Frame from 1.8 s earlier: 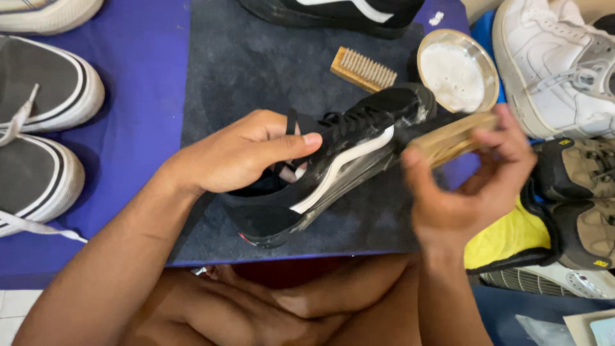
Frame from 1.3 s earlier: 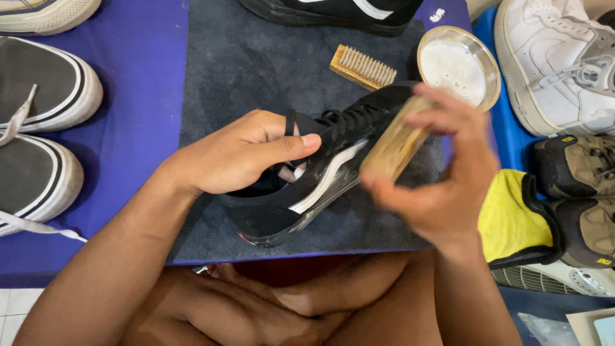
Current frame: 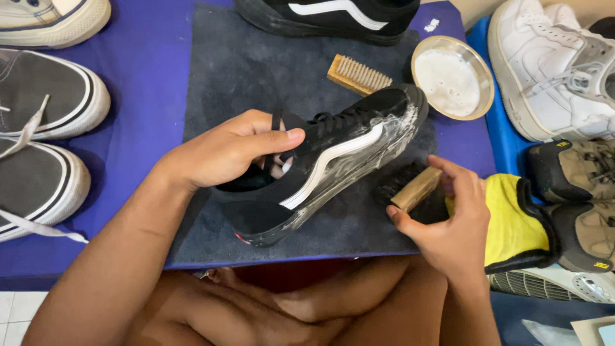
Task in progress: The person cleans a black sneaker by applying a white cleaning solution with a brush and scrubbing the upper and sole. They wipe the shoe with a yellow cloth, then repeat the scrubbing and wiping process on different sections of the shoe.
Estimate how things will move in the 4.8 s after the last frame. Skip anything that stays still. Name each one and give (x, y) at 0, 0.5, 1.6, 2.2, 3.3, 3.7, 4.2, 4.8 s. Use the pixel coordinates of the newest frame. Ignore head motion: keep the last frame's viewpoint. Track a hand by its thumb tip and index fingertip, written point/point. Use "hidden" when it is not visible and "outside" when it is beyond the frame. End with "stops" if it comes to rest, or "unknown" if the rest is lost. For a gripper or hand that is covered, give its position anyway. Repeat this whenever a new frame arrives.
black sneaker with white stripe: (327, 161) (325, 161) (324, 160) (314, 154) (325, 158) stops
yellow cloth with black trim: (514, 223) (514, 223) (532, 292) (327, 178) (407, 217) (406, 188) (391, 155) (528, 100)
right hand: (394, 209)/(428, 162) (398, 235)/(456, 175) (552, 299)/(523, 265) (341, 212)/(323, 166) (352, 248)/(352, 224) (457, 188)/(419, 146) (387, 167)/(401, 122) (547, 124)/(583, 123)

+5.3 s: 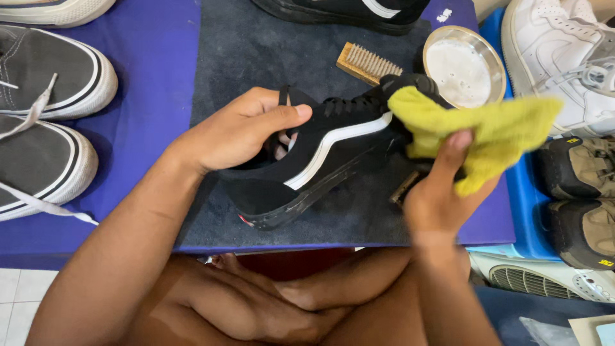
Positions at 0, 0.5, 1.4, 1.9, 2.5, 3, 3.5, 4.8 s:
black sneaker with white stripe: (330, 146) (324, 141) (327, 139) (325, 141) (325, 143) (327, 143) (325, 145) (282, 150)
yellow cloth with black trim: (476, 130) (294, 249) (358, 183) (339, 215) (473, 138) (486, 98) (392, 112) (427, 95)
left hand: (309, 111)/(288, 140) (301, 105)/(283, 131) (310, 112)/(294, 145) (308, 113)/(286, 145) (310, 115)/(288, 143) (313, 116)/(289, 146) (309, 111)/(289, 139) (259, 105)/(236, 124)
right hand: (461, 138)/(485, 120) (305, 279)/(307, 258) (356, 191)/(347, 157) (338, 213)/(318, 203) (454, 132)/(485, 125) (474, 95)/(484, 86) (448, 131)/(386, 88) (485, 104)/(433, 85)

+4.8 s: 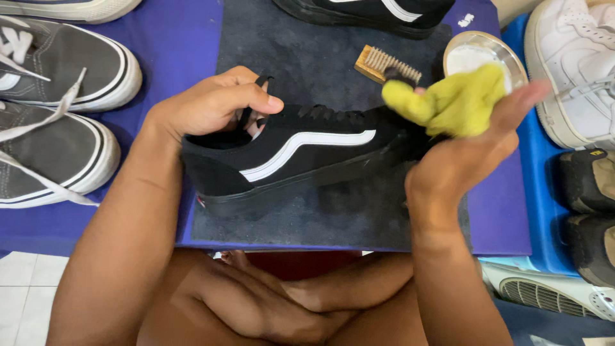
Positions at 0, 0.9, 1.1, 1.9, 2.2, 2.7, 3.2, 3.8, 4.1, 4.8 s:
black sneaker with white stripe: (298, 149) (317, 164) (337, 163) (345, 140) (347, 122) (355, 107) (365, 113) (368, 116) stops
wooden brush with black bristles: (434, 192) (434, 192) (434, 192) (437, 189) (474, 197) (451, 203) (434, 165) (453, 146) (448, 149) (345, 221)
yellow cloth with black trim: (452, 99) (570, 198) (498, 201) (518, 183) stops
left hand: (278, 104)/(255, 121) (297, 148)/(256, 171) (313, 151)/(257, 159) (345, 152)/(304, 174) (325, 114)/(270, 137) (300, 145)/(308, 177) (330, 162)/(365, 158) (330, 169)/(357, 173) (335, 174)/(340, 197) (334, 131)/(302, 170)
right hand: (509, 110)/(454, 90) outside/(601, 158) (527, 170)/(526, 168) (412, 218)/(481, 170) (449, 219)/(507, 174) (426, 236)/(493, 189) (366, 196)/(483, 170) (390, 195)/(503, 148) (395, 186)/(517, 144) (321, 247)/(373, 230)

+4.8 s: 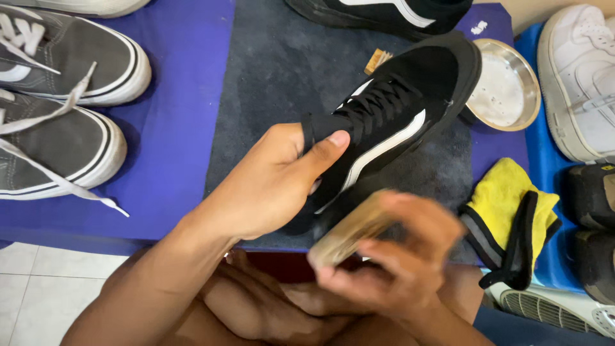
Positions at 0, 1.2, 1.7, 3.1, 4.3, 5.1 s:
black sneaker with white stripe: (380, 125) (379, 127) (378, 123) (372, 128) (379, 133) (361, 118)
wooden brush with black bristles: (351, 229) (462, 154) (462, 149) (444, 155) (443, 169) (443, 169)
yellow cloth with black trim: (509, 219) (509, 219) (509, 219) (509, 219) hidden (453, 195)
left hand: (343, 137)/(309, 175) (345, 140)/(313, 178) (342, 144)/(314, 177) (320, 131)/(292, 168) (326, 142)/(292, 175) (312, 128)/(298, 164)
right hand: (324, 253)/(379, 239) (382, 182)/(467, 198) (382, 177)/(486, 158) (413, 171)/(465, 127) unknown

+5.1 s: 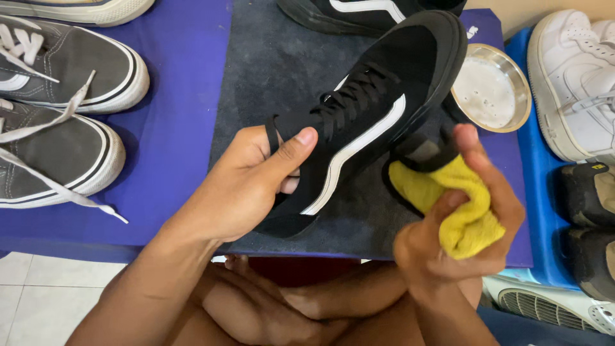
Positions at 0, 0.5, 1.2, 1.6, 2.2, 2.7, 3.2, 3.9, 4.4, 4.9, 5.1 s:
black sneaker with white stripe: (357, 123) (355, 120) (360, 121) (356, 118) (362, 122) (367, 129) (370, 142) (313, 159) (314, 147) (310, 161) (325, 165)
yellow cloth with black trim: (447, 197) (436, 158) (377, 198) (338, 239) (323, 235) (319, 272) (489, 249) (519, 256) stops
left hand: (310, 134)/(296, 169) (313, 138)/(286, 177) (319, 142)/(292, 180) (317, 137)/(294, 177) (322, 136)/(295, 171) (318, 137)/(280, 168) (293, 126)/(258, 149) (318, 106)/(251, 132) (319, 101)/(276, 106) (322, 103)/(313, 118) (351, 108)/(319, 119)
right hand: (479, 182)/(496, 160) (415, 132)/(431, 109) (359, 173)/(365, 152) (329, 222)/(324, 202) (323, 203)/(320, 217) (307, 260)/(299, 231) (489, 212)/(529, 182) (348, 236)/(413, 165) (305, 280)/(357, 240) (301, 287)/(340, 230) (298, 290)/(360, 229)

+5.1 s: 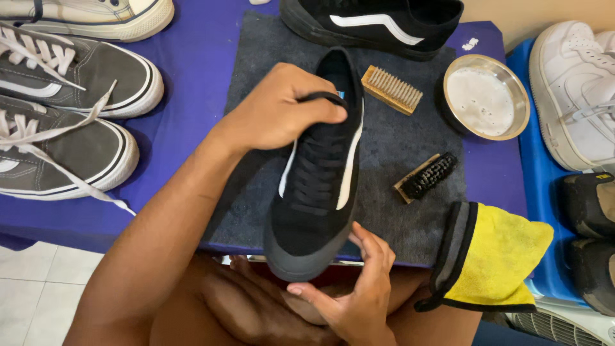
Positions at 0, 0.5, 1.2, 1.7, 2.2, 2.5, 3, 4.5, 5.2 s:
black sneaker with white stripe: (319, 165) (318, 176) (329, 170) (330, 171) (327, 173) (321, 168) (322, 173) (333, 172) (334, 173)
wooden brush with black bristles: (425, 178) (425, 178) (406, 169) (398, 154) (324, 165) (310, 145) (326, 127) (529, 79) (567, 52)
left hand: (343, 113)/(314, 123) (362, 128)/(312, 125) (363, 89)/(309, 103) (342, 115)/(326, 117) (360, 106)/(330, 117) (349, 60)/(342, 119) (336, 41)/(343, 133) (349, 64)/(341, 116) (349, 72)/(324, 122)
right hand: (294, 285)/(355, 228) (402, 218)/(483, 165) (409, 208)/(458, 141) (401, 194)/(460, 134) (338, 202)/(404, 125) (327, 174)/(383, 95) (339, 141)/(392, 72) (506, 87)/(560, 60) (546, 64)/outside

